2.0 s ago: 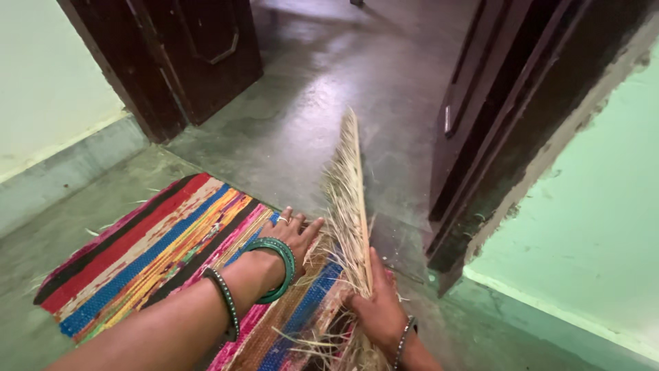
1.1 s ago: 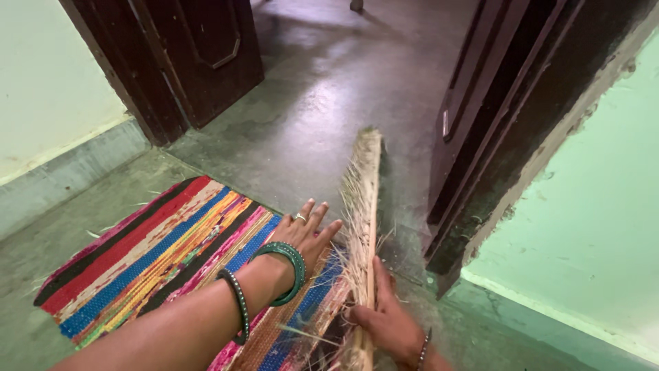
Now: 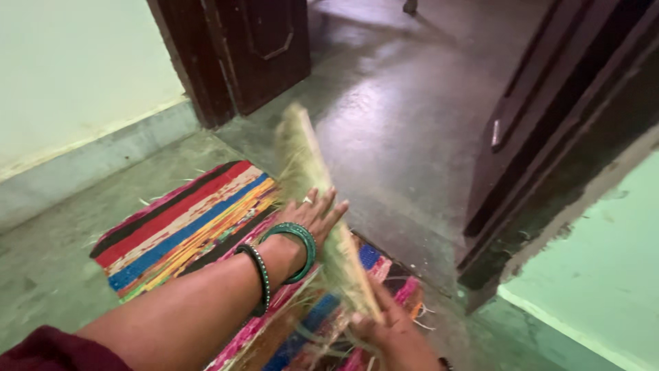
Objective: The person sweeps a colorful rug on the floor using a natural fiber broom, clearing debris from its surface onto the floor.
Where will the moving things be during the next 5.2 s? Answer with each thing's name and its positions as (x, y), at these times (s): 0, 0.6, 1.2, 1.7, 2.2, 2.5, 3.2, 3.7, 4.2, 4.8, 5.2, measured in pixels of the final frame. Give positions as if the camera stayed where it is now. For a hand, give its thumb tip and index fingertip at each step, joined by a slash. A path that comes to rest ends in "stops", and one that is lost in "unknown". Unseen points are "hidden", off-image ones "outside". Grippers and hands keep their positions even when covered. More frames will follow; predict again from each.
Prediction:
natural fiber hand broom: (332, 232) (331, 253) (421, 248) (318, 265) (409, 259) (330, 265) (344, 253) (395, 248) (327, 249) (332, 260) (395, 237)
left hand: (322, 234)/(343, 202) (310, 250)/(327, 209) (292, 233)/(313, 201) (316, 241)/(334, 202) (316, 227)/(333, 203) (323, 234)/(346, 197) (313, 229)/(337, 191) (313, 212)/(325, 188) (338, 204)/(339, 160) (308, 218)/(317, 191) (316, 226)/(334, 191)
right hand: (357, 321)/(361, 276) (327, 347)/(343, 300) (397, 322)/(428, 283) (336, 363)/(343, 308) (378, 345)/(406, 298) (345, 364)/(355, 309) (359, 358)/(366, 299) (370, 342)/(393, 287) (338, 365)/(350, 294) (335, 364)/(343, 306) (393, 325)/(410, 275)

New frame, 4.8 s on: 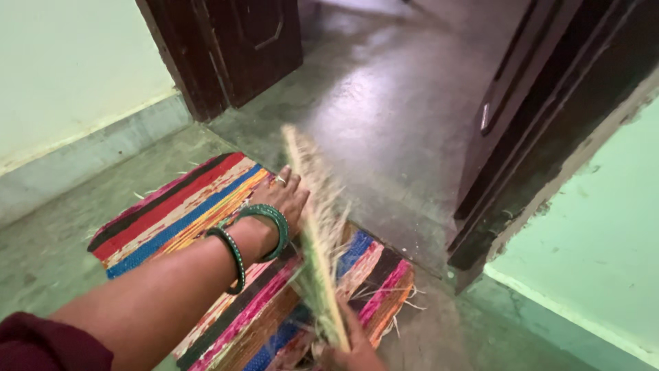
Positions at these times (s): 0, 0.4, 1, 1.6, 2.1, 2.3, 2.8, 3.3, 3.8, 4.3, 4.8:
natural fiber hand broom: (321, 253) (380, 228) (340, 253) (408, 242) (397, 223) (445, 235) (341, 242) (423, 252) (328, 241) (404, 243) (344, 234)
left hand: (296, 212)/(304, 186) (303, 220)/(320, 186) (350, 241)/(372, 217) (330, 231)/(357, 201) (306, 210)/(338, 182) (272, 222)/(301, 199) (314, 232)/(331, 202) (284, 234)/(295, 220) (274, 241)/(273, 238) (261, 246)/(259, 242) (258, 246)/(258, 234)
right hand: (325, 351)/(333, 296) (380, 311)/(396, 264) (365, 353)/(375, 296) (399, 337)/(415, 287) (407, 323)/(417, 271) (427, 319)/(450, 272) (379, 350)/(378, 298) (399, 342)/(423, 295) (366, 353)/(369, 300) (388, 341)/(408, 293) (384, 349)/(389, 293)

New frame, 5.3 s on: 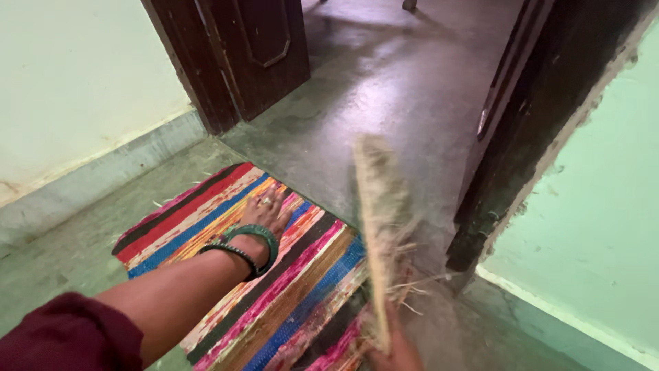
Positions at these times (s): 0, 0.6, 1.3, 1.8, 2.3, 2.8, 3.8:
natural fiber hand broom: (383, 253) (435, 249) (337, 263) (415, 263) (367, 258) (406, 260) (395, 260)
left hand: (277, 230)/(288, 208) (287, 219)/(314, 190) (296, 231)/(318, 194) (293, 231)/(319, 202) (312, 233)/(338, 186) (281, 222)/(308, 192) (283, 220)/(306, 195)
right hand: (368, 344)/(386, 298) (421, 314)/(444, 271) (359, 357)/(365, 302) (396, 331)/(422, 281) (387, 348)/(390, 286) (397, 339)/(414, 293) (385, 347)/(405, 296)

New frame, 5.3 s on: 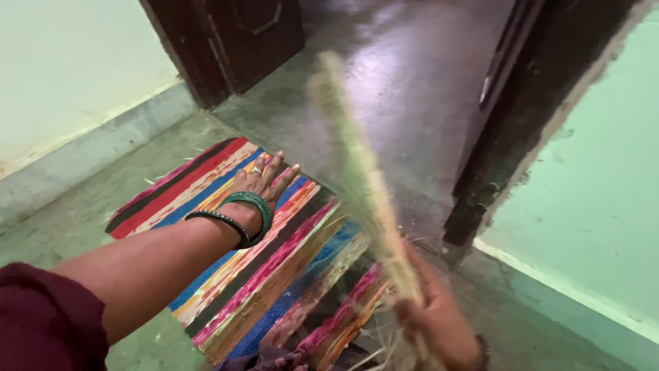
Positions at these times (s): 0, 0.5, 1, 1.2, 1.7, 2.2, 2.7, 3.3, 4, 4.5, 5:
natural fiber hand broom: (376, 211) (364, 235) (380, 211) (447, 229) (305, 246) (441, 224) (294, 254) (437, 230) (357, 223) (363, 240) (391, 213)
left hand: (266, 200)/(294, 166) (263, 203)/(286, 176) (268, 207)/(293, 175) (277, 229)/(294, 179) (297, 228)/(338, 190) (285, 225)/(321, 183) (284, 234)/(327, 196) (275, 226)/(311, 202) (271, 179)/(282, 137) (289, 207)/(304, 182) (296, 173)/(315, 148)
right hand: (389, 302)/(402, 252) (366, 331)/(374, 268) (392, 297)/(405, 248) (414, 287)/(447, 248) (356, 335)/(348, 284) (415, 286)/(447, 245) (336, 348)/(332, 290) (409, 289)/(445, 249) (376, 314)/(382, 261) (357, 331)/(371, 267) (392, 300)/(412, 245)

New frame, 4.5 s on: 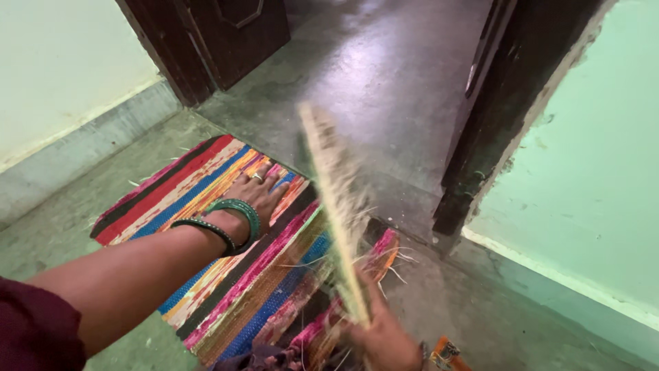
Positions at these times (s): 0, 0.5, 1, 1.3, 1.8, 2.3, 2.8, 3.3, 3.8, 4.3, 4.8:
natural fiber hand broom: (345, 237) (372, 209) (338, 230) (290, 236) (381, 228) (308, 222) (293, 160) (252, 152) (277, 187) (242, 172) (265, 215)
left hand: (269, 206)/(284, 181) (274, 172)/(293, 145) (280, 199)/(296, 168) (287, 187)/(274, 150) (283, 248)/(274, 223) (289, 227)/(279, 203) (298, 170)/(291, 164) (249, 188)/(241, 162) (250, 219)/(251, 187) (232, 224)/(221, 195) (240, 263)/(232, 239)
right hand: (341, 330)/(355, 264) (375, 297)/(394, 240) (337, 328)/(350, 267) (334, 334)/(331, 279) (355, 305)/(386, 253) (333, 325)/(334, 266) (294, 240)/(307, 196) (352, 233)/(362, 195) (359, 228)/(346, 200) (362, 240)/(349, 196) (365, 238)/(352, 200)

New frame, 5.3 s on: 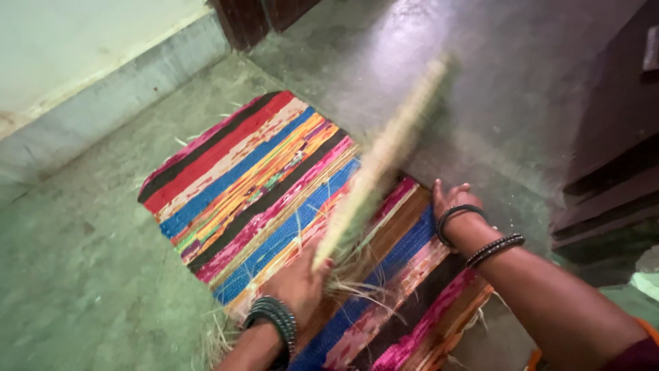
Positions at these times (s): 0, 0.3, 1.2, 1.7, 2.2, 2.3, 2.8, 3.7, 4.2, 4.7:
natural fiber hand broom: (350, 206) (303, 198) (287, 187) (393, 222) (310, 181) (333, 179) (310, 181) (361, 182) (334, 186) (326, 202)
left hand: (321, 262)/(312, 235) (279, 245)/(268, 229) (273, 240)/(264, 223) (357, 260)/(347, 239) (305, 201)/(300, 195) (329, 196)/(325, 193) (304, 203)/(292, 191) (338, 224)/(333, 213) (319, 231)/(306, 213) (299, 248)/(291, 227)
right hand: (448, 249)/(440, 179) (446, 236)/(429, 181) (452, 253)/(429, 183) (456, 248)/(442, 204) (445, 248)/(425, 185) (443, 248)/(425, 185) (441, 254)/(424, 184) (417, 199)/(434, 168) (416, 197)/(432, 167) (413, 205)/(428, 171)

